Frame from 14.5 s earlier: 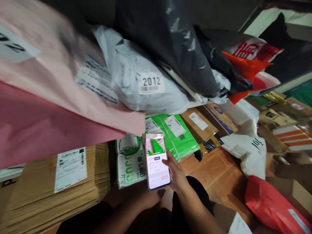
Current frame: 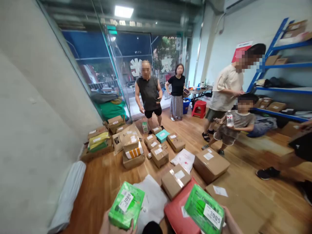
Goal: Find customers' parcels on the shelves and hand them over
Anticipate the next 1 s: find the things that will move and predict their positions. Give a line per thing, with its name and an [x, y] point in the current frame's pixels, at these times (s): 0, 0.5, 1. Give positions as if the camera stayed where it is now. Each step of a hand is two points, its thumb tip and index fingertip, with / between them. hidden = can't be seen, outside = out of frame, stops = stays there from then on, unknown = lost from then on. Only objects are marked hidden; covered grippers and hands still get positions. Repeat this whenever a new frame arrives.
green wrapped parcel: [205, 210] [170, 147] [158, 124]
green wrapped parcel: [127, 205] [133, 157] [138, 125]
left hand: [117, 207]/[122, 210] [127, 154]/[133, 158] [136, 122]/[138, 125]

